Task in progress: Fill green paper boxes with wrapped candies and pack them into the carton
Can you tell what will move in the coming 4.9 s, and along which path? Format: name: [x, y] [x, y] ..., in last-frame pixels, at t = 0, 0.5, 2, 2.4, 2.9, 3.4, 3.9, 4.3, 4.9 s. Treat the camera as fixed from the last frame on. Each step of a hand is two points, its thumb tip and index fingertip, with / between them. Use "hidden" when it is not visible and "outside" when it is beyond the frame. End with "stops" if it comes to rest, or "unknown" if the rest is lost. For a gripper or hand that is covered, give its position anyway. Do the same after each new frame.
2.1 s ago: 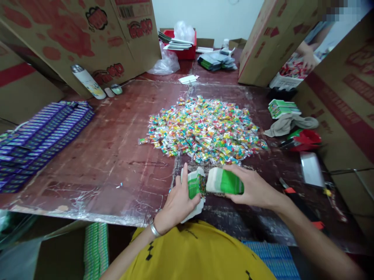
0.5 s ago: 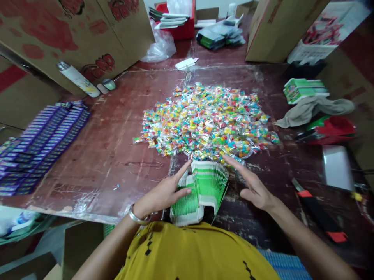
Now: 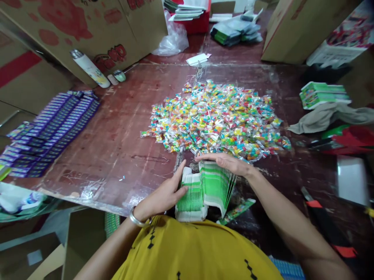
stack of flat green paper boxes: [191, 196] [201, 198] [223, 193] [241, 199] [237, 230] [237, 230] [230, 216] [221, 213] [207, 203]
second stack of flat green paper boxes: [217, 185] [218, 196] hidden hidden hidden hidden hidden hidden hidden
single flat green paper box: [237, 212] [237, 212] hidden [263, 218] [265, 228] [266, 208] hidden hidden hidden
left hand: [188, 187]/[187, 162] [188, 191]/[187, 169] [239, 232]/[248, 228] [240, 234]/[247, 233] [224, 200]/[244, 208] [235, 198]/[252, 199] [235, 197]/[241, 195] [232, 196]/[235, 195] [172, 181]/[171, 180]
right hand: [218, 161]/[199, 161] [212, 160]/[203, 173] [206, 142]/[199, 147] [203, 146]/[196, 150] [200, 152]/[193, 153] [223, 125]/[202, 140] [230, 123]/[208, 131] [258, 112]/[223, 125] [227, 194]/[231, 178]

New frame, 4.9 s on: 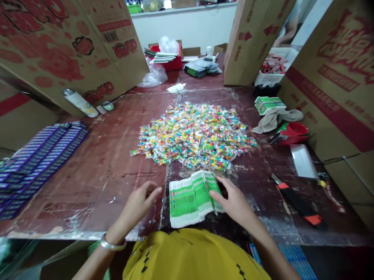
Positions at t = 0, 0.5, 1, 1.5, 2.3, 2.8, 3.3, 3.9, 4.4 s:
stack of flat green paper boxes: [195, 198] [195, 198] [211, 193] [208, 192] [211, 191] [205, 193] [201, 190] stops
left hand: [163, 188]/[162, 189] [177, 201]/[175, 202] [201, 198]/[192, 195] [190, 201]/[182, 186] [188, 201]/[185, 173] [176, 203]/[176, 180] [187, 214]/[190, 190] [172, 219]/[173, 174] [161, 195]/[162, 177]
right hand: [212, 190]/[214, 177] [209, 185]/[213, 176] [225, 184]/[224, 178] [228, 184]/[230, 174] [199, 206]/[198, 182] [185, 207]/[187, 180] [207, 197]/[210, 175] [190, 198]/[190, 180] [187, 193]/[184, 182]

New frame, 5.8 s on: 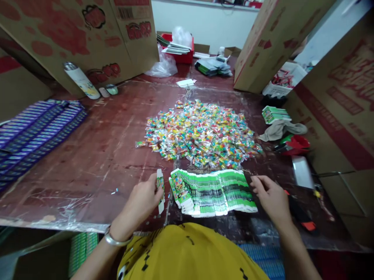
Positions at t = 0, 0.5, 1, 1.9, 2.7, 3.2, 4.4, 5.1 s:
stack of flat green paper boxes: [213, 192] [213, 192] [209, 195] [199, 198] [201, 186] [200, 186] [208, 192] [215, 197]
left hand: [160, 185]/[160, 182] [178, 184]/[173, 176] [191, 190]/[192, 181] [191, 189]/[188, 189] [186, 193]/[183, 197] [184, 178]/[185, 181] [193, 196]/[197, 190] [208, 213]/[208, 183]
right hand: [251, 180]/[249, 182] [242, 183]/[243, 190] [219, 191]/[218, 189] [209, 191]/[207, 190] [219, 196]/[216, 187] [226, 206]/[222, 185] [222, 183]/[218, 178] [220, 178]/[214, 178]

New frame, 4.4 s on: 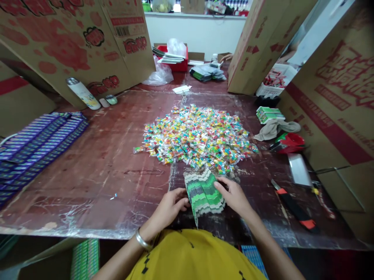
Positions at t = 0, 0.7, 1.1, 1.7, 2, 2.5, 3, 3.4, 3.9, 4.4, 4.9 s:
stack of flat green paper boxes: [204, 194] [211, 198] [208, 207] [208, 199] [203, 199] [201, 198] [212, 196] [205, 195] [206, 193] stops
left hand: [189, 198]/[193, 192] [204, 215]/[203, 184] [203, 230]/[209, 183] [207, 221]/[203, 180] [211, 214]/[193, 177] [195, 191]/[193, 185] [202, 193]/[191, 172] [193, 196]/[188, 179] [189, 197]/[182, 177] [180, 194]/[172, 185] [178, 191]/[169, 186]
right hand: [217, 183]/[214, 179] [214, 179]/[209, 179] [208, 183]/[205, 182] [225, 212]/[225, 210] [220, 193]/[223, 188] [213, 204]/[216, 186] [225, 192]/[229, 183] [221, 197]/[217, 181] [198, 210]/[196, 183] [197, 205]/[193, 184] unknown

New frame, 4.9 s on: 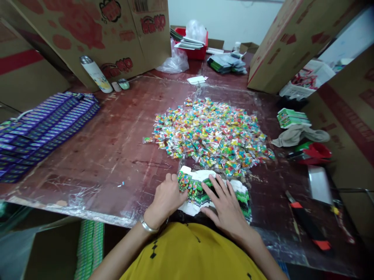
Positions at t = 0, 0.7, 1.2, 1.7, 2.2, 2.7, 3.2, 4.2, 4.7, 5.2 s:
stack of flat green paper boxes: [213, 193] [210, 194] [210, 196] [215, 197] [207, 194] [193, 190] [176, 189] [163, 192] [144, 193] [157, 191]
left hand: [186, 189]/[177, 182] [170, 178]/[171, 178] [174, 179]/[176, 178] [186, 186]/[187, 181] [190, 191]/[195, 186] [177, 186]/[181, 176] unknown

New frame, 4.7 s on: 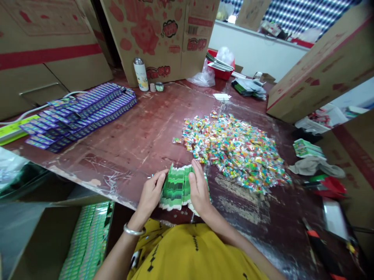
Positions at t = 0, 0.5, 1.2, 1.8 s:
stack of flat green paper boxes: [180, 187] [191, 188] [186, 188] [231, 204]
left hand: [167, 176]/[170, 169] [187, 190]/[170, 163] [184, 188]/[175, 172] [214, 188]/[213, 181]
right hand: [193, 175]/[193, 161] [215, 183]/[213, 179] [194, 186]/[196, 185] [248, 206]/[243, 201]

